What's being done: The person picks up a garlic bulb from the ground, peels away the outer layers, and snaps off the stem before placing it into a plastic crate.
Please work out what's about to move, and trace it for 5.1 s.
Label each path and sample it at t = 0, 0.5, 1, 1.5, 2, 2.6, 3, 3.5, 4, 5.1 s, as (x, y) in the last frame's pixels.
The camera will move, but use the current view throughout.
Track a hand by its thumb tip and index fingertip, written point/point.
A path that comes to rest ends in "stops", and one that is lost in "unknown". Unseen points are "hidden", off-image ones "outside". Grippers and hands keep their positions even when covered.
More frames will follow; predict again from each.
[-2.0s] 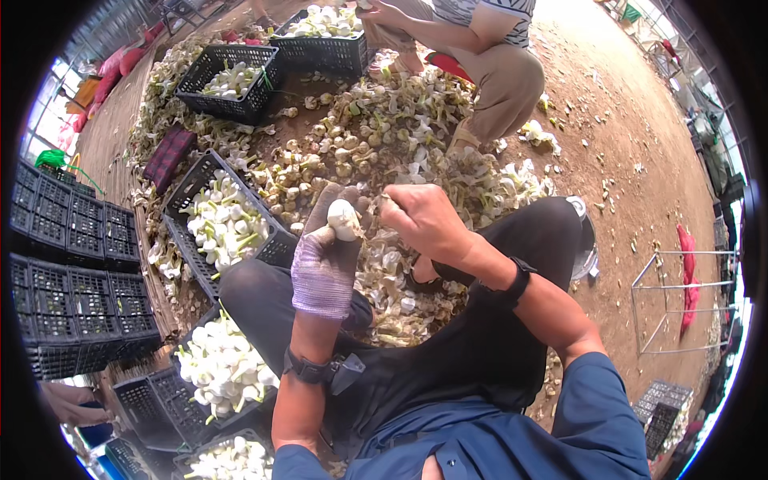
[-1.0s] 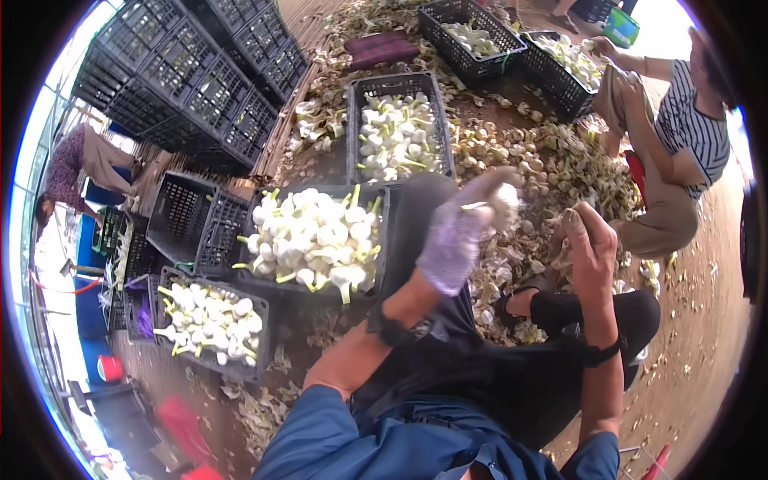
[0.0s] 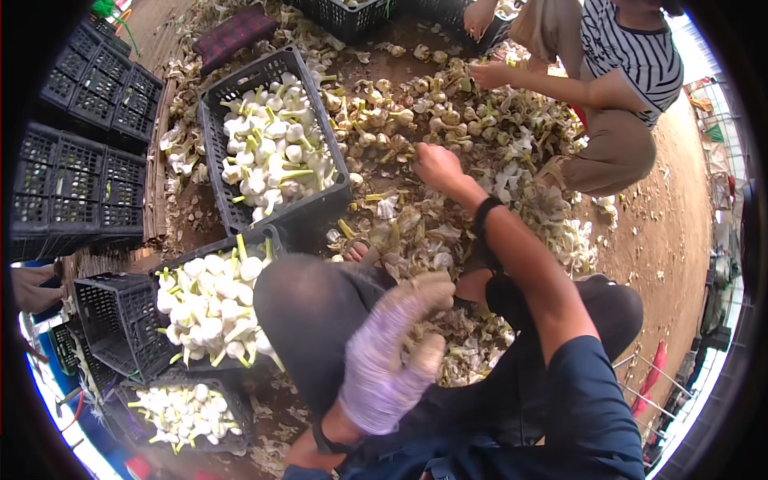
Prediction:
garlic bulb with long green stem: hidden hidden (395, 192) (471, 289) (488, 289) (483, 292) (480, 292) (477, 291) (477, 296) (478, 314)
left hand: (436, 342)/(435, 293) (426, 321)/(434, 282) (397, 302)/(388, 256) (482, 317)/(479, 259) (489, 306)/(471, 258) (476, 302)/(499, 294) (497, 321)/(473, 262) (470, 307)/(466, 246) (469, 305)/(467, 248) (471, 344)/(472, 260)
right hand: (415, 164)/(421, 161) (397, 153)/(395, 149) (402, 198)/(389, 183) (491, 277)/(481, 251) (534, 286)/(504, 268) (508, 279)/(484, 287) (511, 294)/(499, 267) (490, 328)/(480, 304) (506, 328)/(487, 323) (541, 253)/(522, 253)

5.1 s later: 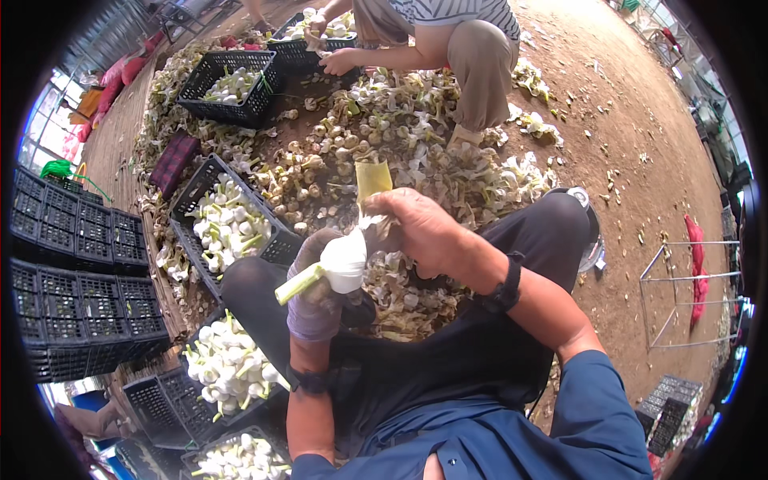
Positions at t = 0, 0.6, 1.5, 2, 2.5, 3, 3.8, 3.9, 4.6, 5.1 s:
garlic bulb with long green stem: (342, 263) (342, 246) (325, 238) (326, 247) (328, 247) (322, 243) (335, 241) (336, 244) (316, 245) (310, 244)
left hand: (321, 280)/(331, 230) (332, 254)/(322, 220) (314, 253)/(307, 224) (308, 261)/(304, 228) (311, 260)/(311, 237) (336, 263)/(337, 252) (323, 259)/(332, 264) (326, 262)/(337, 265) (295, 260)/(300, 258) (285, 262)/(286, 250)
right hand: (373, 196)/(362, 205) (352, 243)/(342, 206) (343, 256)/(354, 231) (376, 215)/(381, 203) (352, 244)/(360, 231) (349, 239)/(353, 220) (361, 231)/(365, 225) (358, 231)/(364, 235) (336, 258)/(353, 237) (348, 226)/(362, 220)

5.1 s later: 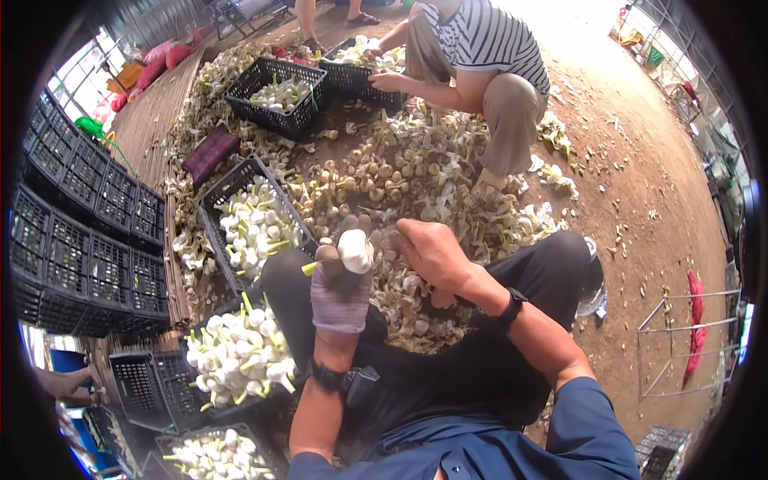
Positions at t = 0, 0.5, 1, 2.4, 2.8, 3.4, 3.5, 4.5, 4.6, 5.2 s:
garlic bulb with long green stem: (355, 250) (361, 253) (358, 256) (363, 253) (366, 255) (363, 257) (347, 258) (198, 348) (203, 347) hidden
left hand: (329, 262)/(333, 250) (334, 262)/(344, 256) (331, 268)/(343, 265) (341, 262)/(344, 253) (343, 259)/(343, 247) (341, 259)/(343, 235) (309, 263)/(313, 244) (212, 355)/(201, 344) (224, 353)/(213, 345) (225, 358)/(218, 354)
right hand: (389, 241)/(400, 239) (371, 273)/(388, 256) (380, 265)/(385, 255) (377, 275)/(390, 257) (404, 238)/(416, 238) (392, 235)/(390, 244) (394, 239)/(397, 244) (379, 196)/(385, 190) (378, 192)/(383, 185) (355, 189)/(354, 185)

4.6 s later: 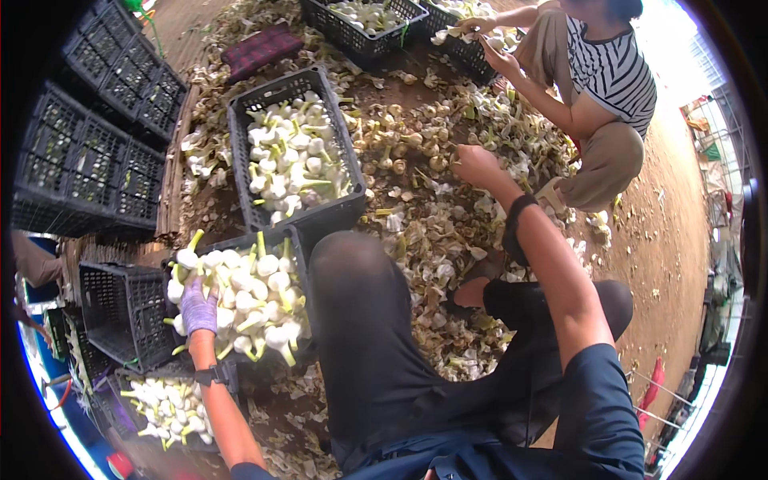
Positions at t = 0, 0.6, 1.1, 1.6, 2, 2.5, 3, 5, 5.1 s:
garlic bulb with short stem: hidden hidden (401, 166) (458, 254) (496, 249) (500, 256) (494, 246) (494, 248) (503, 253)
left hand: (216, 288)/(205, 276) (216, 296)/(209, 290) (211, 285)/(197, 274) (430, 268)/(447, 207) (512, 275)/(477, 213) (501, 274)/(513, 242) (516, 287)/(475, 215) (502, 244)/(492, 222) (503, 249)/(502, 232)
right hand: (457, 167)/(463, 162) (419, 147)/(418, 141) (402, 152)/(406, 155) (474, 222)/(462, 191) (524, 263)/(521, 251) (529, 251)/(505, 241) (530, 271)/(519, 258) (527, 262)/(513, 254) (534, 263)/(521, 260)

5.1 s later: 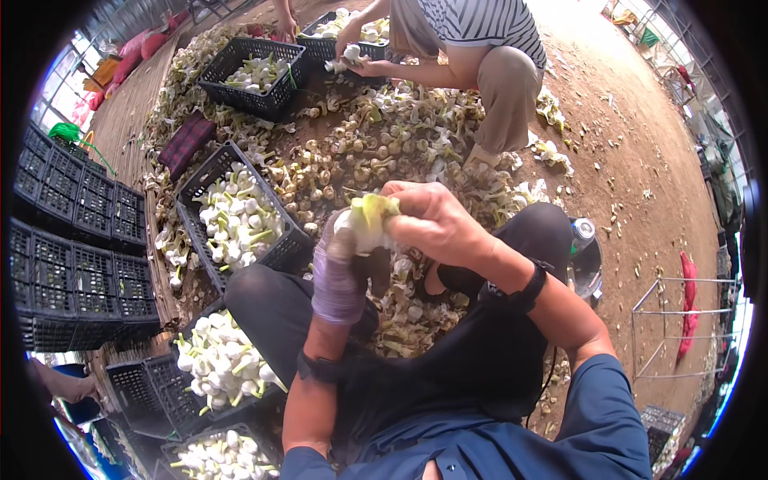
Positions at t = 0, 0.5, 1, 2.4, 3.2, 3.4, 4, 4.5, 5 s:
garlic bulb with short stem: (356, 229) (361, 236) (347, 231) (345, 232) (355, 237) (358, 236) (253, 270) (194, 375) hidden
left hand: (340, 226)/(366, 211) (365, 244)/(363, 209) (353, 238)/(343, 202) (330, 250)/(334, 194) (373, 250)/(370, 208) (366, 256)/(356, 200) (247, 293)/(247, 238) (201, 368)/(192, 357) (201, 270)/(187, 254)
right hand: (391, 224)/(379, 228) (400, 196)/(391, 202) (400, 206)/(387, 206) (383, 210)/(392, 196) (374, 228)/(382, 222) (382, 227)/(390, 216) (373, 246)/(370, 234) (374, 250)/(369, 240) (407, 211)/(412, 202)

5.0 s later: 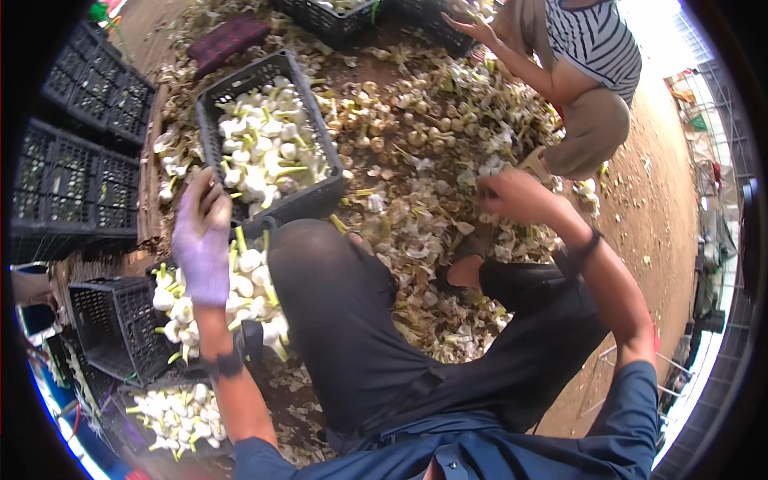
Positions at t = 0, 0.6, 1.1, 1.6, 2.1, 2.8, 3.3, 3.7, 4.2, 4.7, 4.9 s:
garlic bulb with yellow-green stem: hidden hidden hidden hidden hidden (420, 181) (465, 258) (462, 251) (461, 252) (480, 266) (477, 260)
left hand: (228, 202)/(210, 173) (413, 264)/(400, 241) (405, 277)/(383, 242) (405, 289)/(390, 252) (416, 271)/(413, 249) (404, 267)/(402, 230) (472, 269)/(462, 228) (475, 269)/(452, 223) (465, 270)/(468, 239) (493, 298)/(469, 234) (487, 285)/(467, 227)
right hand: (483, 205)/(486, 196) (446, 196)/(448, 187) (433, 248)/(428, 244) (434, 262)/(434, 252) (438, 153)/(444, 143) (423, 173)/(420, 172) (499, 233)/(482, 228) (494, 255)/(473, 246) (489, 251)/(475, 255) (503, 270)/(503, 253) (497, 272)/(491, 254)

